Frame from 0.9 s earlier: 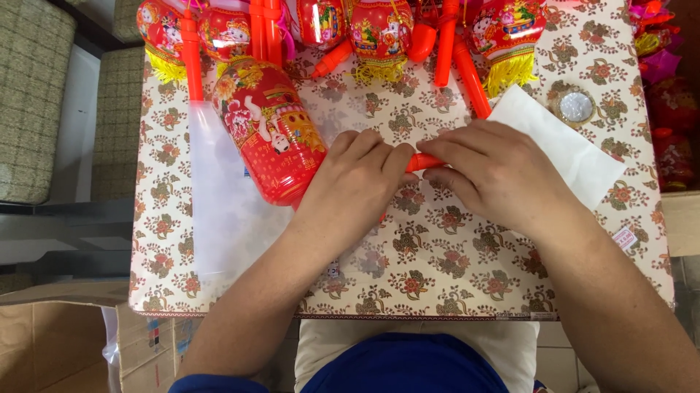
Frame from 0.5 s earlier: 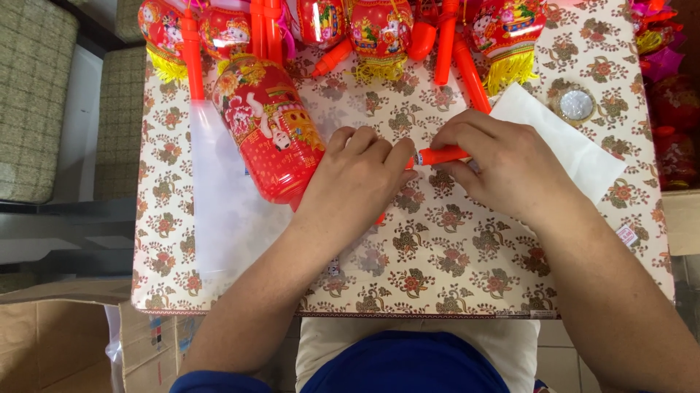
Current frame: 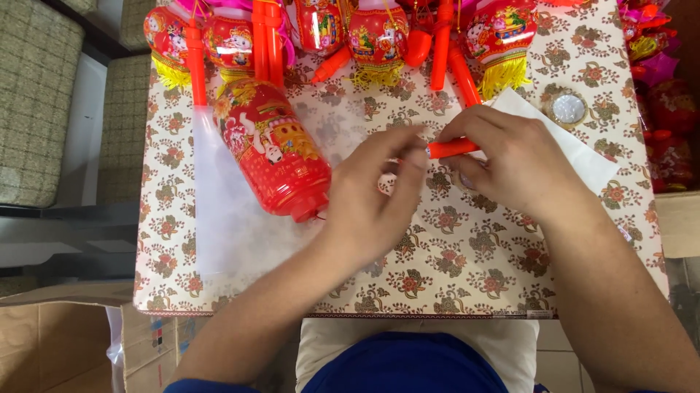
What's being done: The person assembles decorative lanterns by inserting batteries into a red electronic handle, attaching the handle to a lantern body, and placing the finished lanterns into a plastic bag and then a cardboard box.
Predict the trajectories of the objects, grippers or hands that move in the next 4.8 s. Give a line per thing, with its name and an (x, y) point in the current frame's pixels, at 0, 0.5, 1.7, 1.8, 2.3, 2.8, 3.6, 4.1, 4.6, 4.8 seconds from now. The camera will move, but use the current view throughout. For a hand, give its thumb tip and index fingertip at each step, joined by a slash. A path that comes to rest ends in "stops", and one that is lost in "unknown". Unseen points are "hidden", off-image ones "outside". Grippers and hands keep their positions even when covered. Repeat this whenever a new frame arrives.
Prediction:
red tube handle: (459, 146) (460, 146) (440, 163) (436, 157) (458, 121) (471, 104) (460, 119) (470, 110) (471, 131) (469, 133)
pair of blue batteries: hidden (420, 173) (420, 154) (415, 155) (415, 162) hidden hidden hidden (375, 129) (375, 129)
left hand: (420, 160)/(419, 125) (417, 144)/(448, 145) (411, 135)/(425, 152) (404, 133)/(421, 149) (411, 138)/(429, 140) (384, 147)/(406, 103) (381, 136)/(381, 126) (422, 152)/(395, 129) (422, 165)/(423, 141) (420, 167)/(425, 141)
right hand: (451, 155)/(446, 141) (465, 163)/(433, 152) (438, 180)/(432, 136) (438, 169)/(441, 114) (466, 110)/(475, 67) (481, 89)/(495, 75) (468, 124)/(475, 113) (483, 115)/(483, 106) (489, 133)/(481, 115) (488, 136)/(479, 118)

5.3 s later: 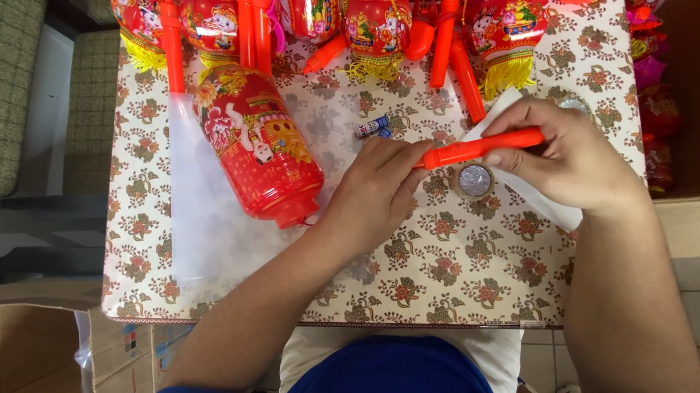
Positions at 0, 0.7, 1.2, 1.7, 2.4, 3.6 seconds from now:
red tube handle: (481, 147) (473, 156) (473, 157) (467, 161) (467, 168) (461, 136)
red handle cap with cord: (423, 162) (424, 163) (423, 163) (426, 166) (430, 167) (414, 145)
left hand: (420, 171)/(431, 143) (419, 171)/(433, 143) (420, 172)/(432, 143) (416, 176)/(435, 147) (412, 184)/(434, 159) (256, 117)/(146, 83)
right hand: (491, 155)/(487, 139) (480, 152)/(471, 144) (458, 176)/(467, 148) (449, 187)/(445, 150) (445, 187)/(435, 164) (559, 151)/(588, 147)

